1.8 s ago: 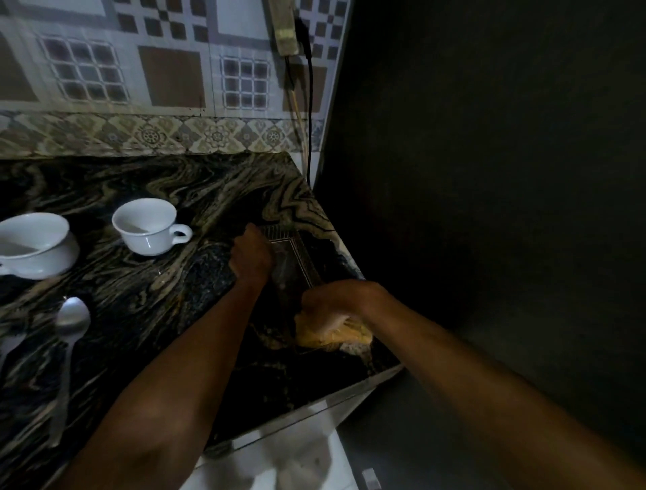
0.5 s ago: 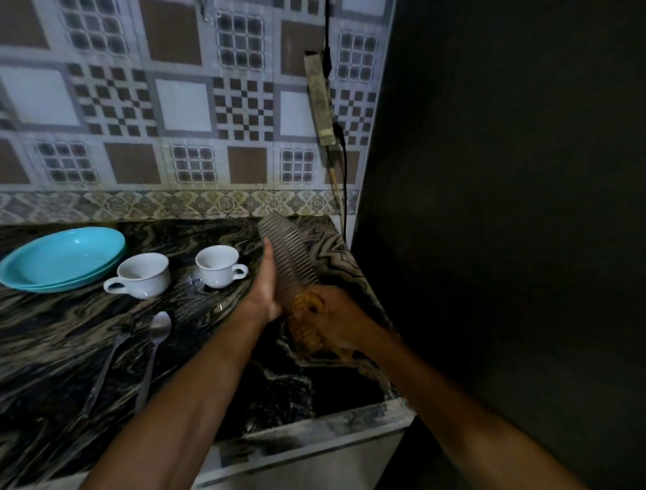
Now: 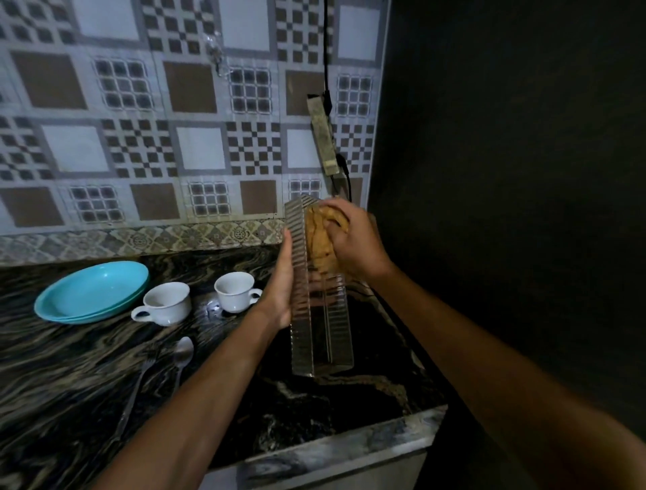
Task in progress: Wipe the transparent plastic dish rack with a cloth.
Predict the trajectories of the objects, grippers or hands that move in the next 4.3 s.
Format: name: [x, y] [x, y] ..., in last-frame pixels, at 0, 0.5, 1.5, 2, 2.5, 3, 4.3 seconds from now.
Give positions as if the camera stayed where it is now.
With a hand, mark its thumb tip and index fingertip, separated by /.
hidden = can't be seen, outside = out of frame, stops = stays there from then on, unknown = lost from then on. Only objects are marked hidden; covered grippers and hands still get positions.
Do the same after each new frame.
transparent plastic dish rack: [318, 288] [301, 260] [304, 263] [329, 282] [333, 259] [330, 258] [349, 206]
yellow-orange cloth: [323, 237] [314, 279] [307, 281] [335, 217] [343, 245] [327, 245] [359, 229]
left hand: [288, 228]/[334, 251] [275, 208]/[317, 221] [272, 202]/[323, 224] [308, 208]/[350, 240] [304, 202]/[350, 215] [299, 201]/[342, 215] [325, 199]/[362, 219]
right hand: [323, 219]/[314, 205] [309, 265]/[307, 263] [293, 256]/[278, 262] [323, 177]/[326, 157] [343, 209]/[346, 200] [320, 208]/[316, 211] [350, 213]/[352, 205]

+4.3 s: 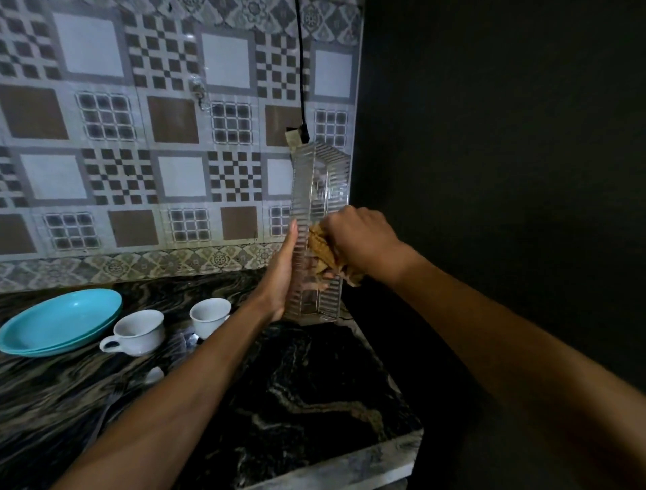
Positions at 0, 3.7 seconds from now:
transparent plastic dish rack: [318, 232] [291, 253]
yellow-orange cloth: [327, 255] [284, 268]
left hand: [295, 226]/[331, 245] [252, 245]/[300, 249]
right hand: [318, 239]/[320, 232] [272, 246]/[257, 249]

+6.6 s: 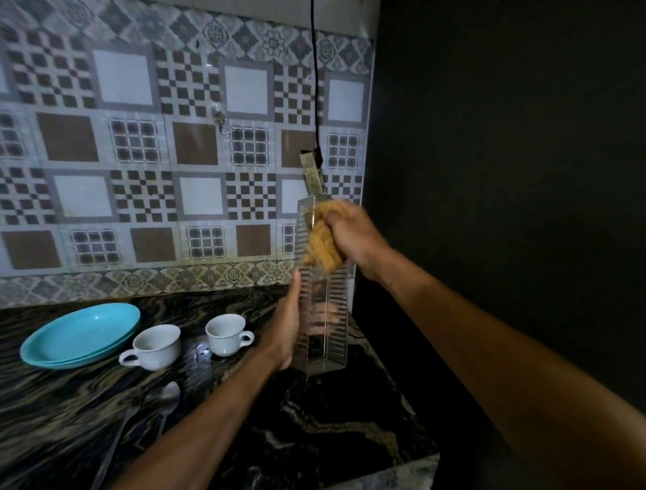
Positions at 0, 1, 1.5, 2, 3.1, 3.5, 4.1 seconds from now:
transparent plastic dish rack: [322, 286] [311, 327] [293, 331] [281, 339] [323, 312] [293, 276] [303, 301]
yellow-orange cloth: [324, 240] [309, 257] [321, 213] [267, 248] [335, 235] [336, 288] [336, 273]
left hand: [297, 270]/[328, 282] [282, 240]/[320, 247] [294, 248]/[319, 273] [286, 256]/[308, 276] [293, 248]/[299, 241] [261, 248]/[263, 237] [315, 275]/[313, 247]
right hand: [325, 209]/[309, 215] [309, 239]/[302, 227] [310, 220]/[296, 212] [283, 245]/[267, 254] [329, 245]/[328, 238] [336, 298]/[334, 288] [342, 285]/[331, 265]

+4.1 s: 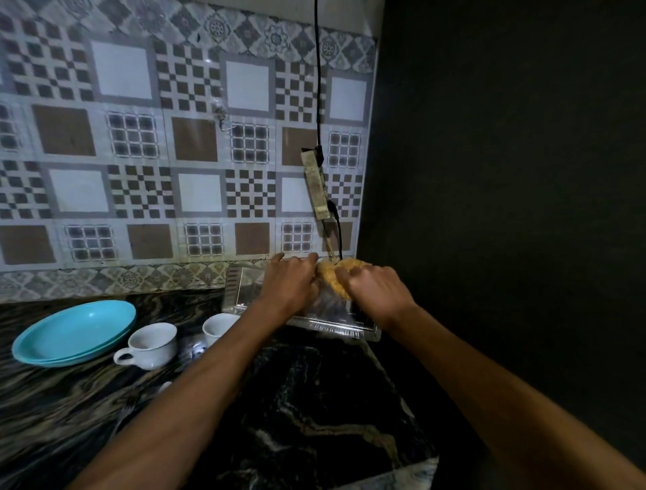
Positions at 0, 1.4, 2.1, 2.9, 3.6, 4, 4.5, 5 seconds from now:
transparent plastic dish rack: [303, 301] [301, 330] [312, 287] [307, 263] [305, 275] [330, 296] [282, 272] [314, 299]
yellow-orange cloth: [337, 274] [356, 277] [336, 285] [355, 293] [338, 271] [341, 204] [308, 271] [339, 221]
left hand: [316, 275]/[314, 247] [306, 272]/[297, 240] [284, 239]/[278, 227] [301, 259]/[285, 258] [292, 246]/[299, 242] [310, 243]/[329, 255] [259, 235]/[271, 243] [290, 241]/[295, 259]
right hand: [344, 285]/[332, 265] [354, 271]/[350, 272] [334, 291]/[331, 284] [357, 299]/[353, 296] [321, 284]/[327, 256] [324, 219]/[332, 199] [300, 294]/[302, 274] [324, 241]/[315, 243]

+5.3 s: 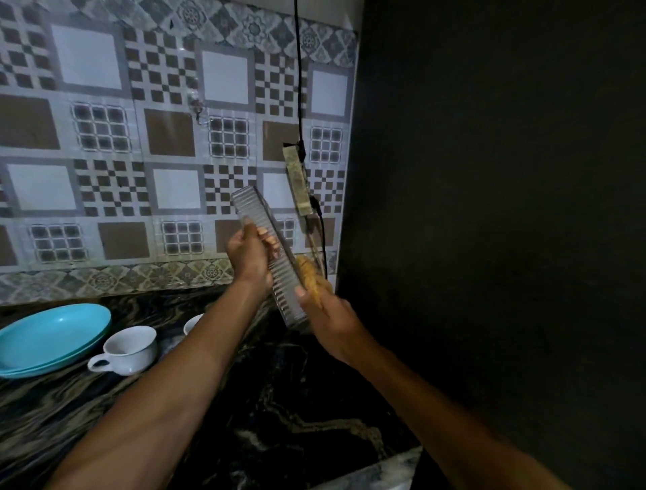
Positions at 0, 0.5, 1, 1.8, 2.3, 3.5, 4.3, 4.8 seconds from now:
transparent plastic dish rack: [273, 255] [297, 236] [277, 235] [278, 279] [278, 274] [276, 265] [284, 303] [294, 309]
yellow-orange cloth: [311, 278] [335, 274] [295, 310] [295, 218] [311, 207] hidden [296, 255] [306, 262]
left hand: [251, 219]/[263, 230] [299, 205]/[309, 210] [257, 227]/[269, 227] [273, 229]/[270, 218] [276, 230]/[270, 198] [258, 237]/[255, 213] [281, 246]/[285, 229] [276, 255]/[280, 259]
right hand: [293, 290]/[296, 281] [319, 273]/[337, 274] [305, 270]/[301, 282] [274, 232]/[276, 223] [287, 228]/[284, 207] unknown

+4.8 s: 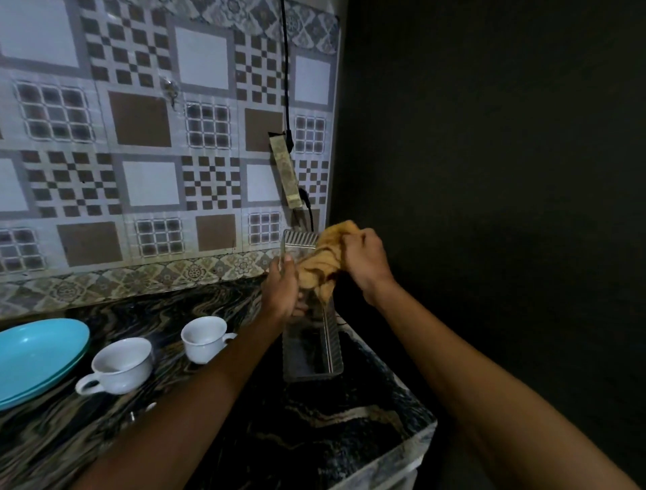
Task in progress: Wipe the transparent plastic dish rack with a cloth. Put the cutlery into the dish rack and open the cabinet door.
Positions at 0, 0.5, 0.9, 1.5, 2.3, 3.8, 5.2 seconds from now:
transparent plastic dish rack: [309, 306] [310, 341] [319, 362] [306, 385] stops
yellow-orange cloth: [326, 259] [355, 344] [355, 367] [349, 356] [120, 405] outside outside
left hand: [289, 252]/[288, 257] [289, 301]/[292, 310] [319, 348]/[306, 348] [298, 371]/[283, 363] [101, 409]/[85, 405] outside outside
right hand: [349, 231]/[343, 234] [318, 316]/[332, 325] [327, 345]/[334, 349] [321, 319]/[328, 330] [74, 349]/[128, 358] outside [78, 471]/[94, 466]

